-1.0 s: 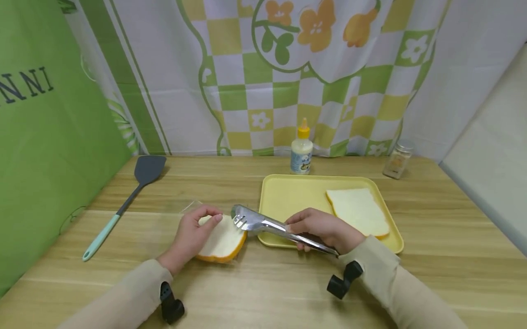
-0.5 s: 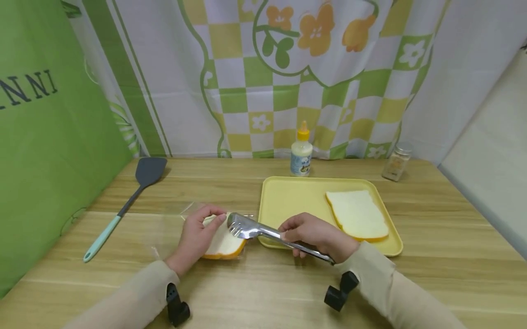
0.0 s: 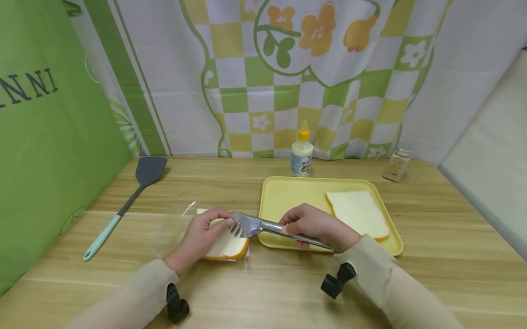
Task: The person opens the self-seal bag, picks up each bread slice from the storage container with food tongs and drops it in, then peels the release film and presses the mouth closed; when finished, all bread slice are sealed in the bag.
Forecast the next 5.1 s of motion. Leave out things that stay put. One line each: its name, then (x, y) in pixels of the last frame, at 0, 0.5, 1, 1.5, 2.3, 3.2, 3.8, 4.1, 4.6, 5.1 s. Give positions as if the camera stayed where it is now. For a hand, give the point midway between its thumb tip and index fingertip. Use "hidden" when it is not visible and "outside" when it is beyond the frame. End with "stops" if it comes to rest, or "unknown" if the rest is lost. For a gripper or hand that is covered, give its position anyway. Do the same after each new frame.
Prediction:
metal food tongs: (278, 229) (280, 231) (282, 232) (283, 227) (278, 229) (279, 239) (273, 245) (277, 244) (278, 238) (272, 243)
clear self-seal bag: (204, 234) (208, 234) (209, 235) (209, 231) (206, 231) (207, 232) (207, 229) (209, 228) (211, 224) (209, 233)
white bread slice: (221, 235) (224, 236) (225, 236) (226, 230) (222, 232) (221, 236) (221, 232) (223, 230) (225, 222) (217, 234)
left hand: (237, 219) (226, 215) (232, 217) (232, 217) (226, 211) (221, 205) (226, 205) (225, 209) (228, 214) (227, 209)
right hand: (285, 229) (287, 230) (290, 230) (290, 225) (286, 228) (285, 239) (278, 244) (281, 242) (283, 237) (278, 242)

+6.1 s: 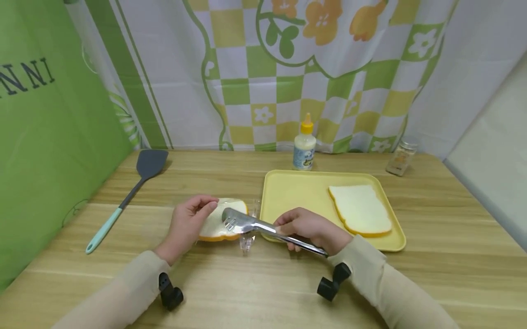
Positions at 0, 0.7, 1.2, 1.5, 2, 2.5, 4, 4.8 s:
clear self-seal bag: (212, 221) (212, 222) (212, 222) (213, 224) (214, 226) (209, 220) (203, 220) (203, 226)
white bread slice: (219, 219) (218, 221) (219, 221) (220, 222) (218, 225) (213, 219) (204, 220) (207, 226)
right hand: (278, 231) (281, 230) (281, 228) (284, 229) (289, 229) (282, 229) (273, 231) (275, 230)

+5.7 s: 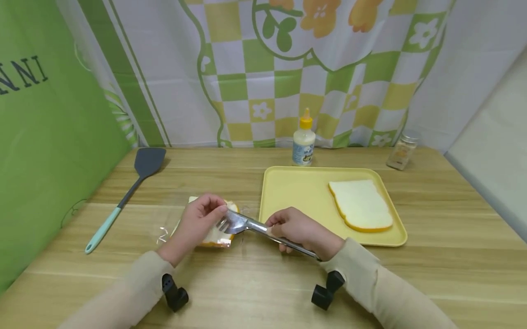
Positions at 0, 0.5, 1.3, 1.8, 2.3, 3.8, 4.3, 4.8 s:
white bread slice: (209, 222) (207, 225) (210, 231) (206, 232) (201, 230) (211, 222) (199, 227) (201, 222)
left hand: (230, 206) (241, 210) (233, 200) (228, 197) (229, 194) (233, 203) stops
right hand: (270, 230) (270, 231) (268, 237) (267, 237) (262, 238) (271, 229) (265, 233) (266, 231)

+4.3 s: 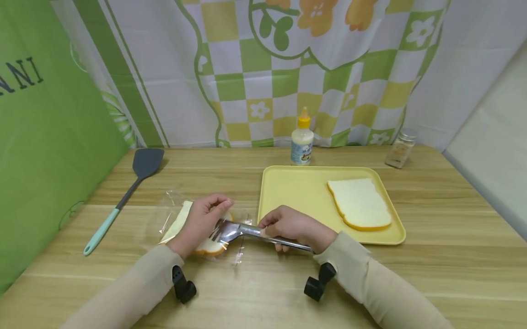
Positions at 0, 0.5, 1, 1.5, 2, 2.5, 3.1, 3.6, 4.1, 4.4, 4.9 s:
clear self-seal bag: (198, 227) (199, 223) (204, 223) (204, 223) (206, 217) (204, 218) (202, 220) (198, 218) (199, 218) (200, 218) (198, 222)
white bread slice: (198, 228) (199, 222) (206, 220) (205, 220) (210, 214) (207, 215) (207, 218) (203, 216) (204, 216) (204, 214) (202, 220)
left hand: (237, 203) (234, 203) (209, 210) (213, 229) (203, 224) (204, 221) (201, 218) (202, 217) (196, 216) (202, 222) (202, 217)

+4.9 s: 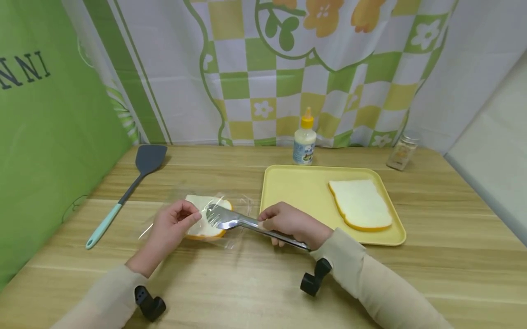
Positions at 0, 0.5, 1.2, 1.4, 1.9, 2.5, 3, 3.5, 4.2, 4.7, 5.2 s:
metal food tongs: (256, 225) (254, 226) (251, 227) (250, 228) (251, 228) (251, 230) (247, 230) (248, 232) (241, 233) (246, 230) (248, 234)
clear self-seal bag: (200, 218) (197, 218) (195, 222) (195, 221) (195, 226) (194, 228) (191, 229) (191, 227) (189, 224) (193, 222) (194, 227)
white bread slice: (204, 217) (199, 219) (197, 224) (197, 223) (197, 226) (194, 227) (188, 229) (188, 225) (184, 221) (192, 219) (189, 225)
left hand: (204, 214) (209, 218) (205, 216) (208, 218) (224, 213) (229, 212) (228, 205) (219, 203) (218, 201) (213, 196) (220, 201)
right hand: (262, 225) (260, 226) (258, 226) (257, 227) (257, 228) (257, 230) (254, 229) (255, 231) (247, 232) (252, 230) (254, 234)

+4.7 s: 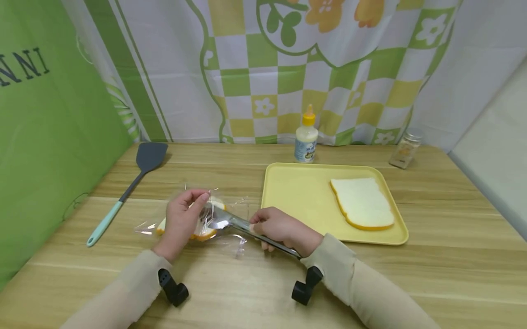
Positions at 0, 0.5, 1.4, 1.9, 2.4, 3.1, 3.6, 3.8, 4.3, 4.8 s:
metal food tongs: (247, 228) (249, 232) (252, 227) (249, 227) (255, 226) (256, 227) (259, 231) (258, 229) (251, 228) (263, 214)
clear self-seal bag: (194, 220) (195, 226) (201, 222) (199, 217) (202, 221) (204, 213) stops
white bread slice: (193, 218) (190, 223) (200, 215) (199, 213) (201, 219) (204, 209) (206, 212) (206, 208) (202, 208) (196, 212)
left hand: (214, 194) (221, 199) (212, 226) (206, 216) (201, 214) (204, 214) (201, 211) (202, 212) (205, 210) (192, 200)
right hand: (253, 229) (255, 232) (258, 229) (256, 228) (260, 227) (261, 228) (264, 231) (262, 228) (255, 227) (268, 215)

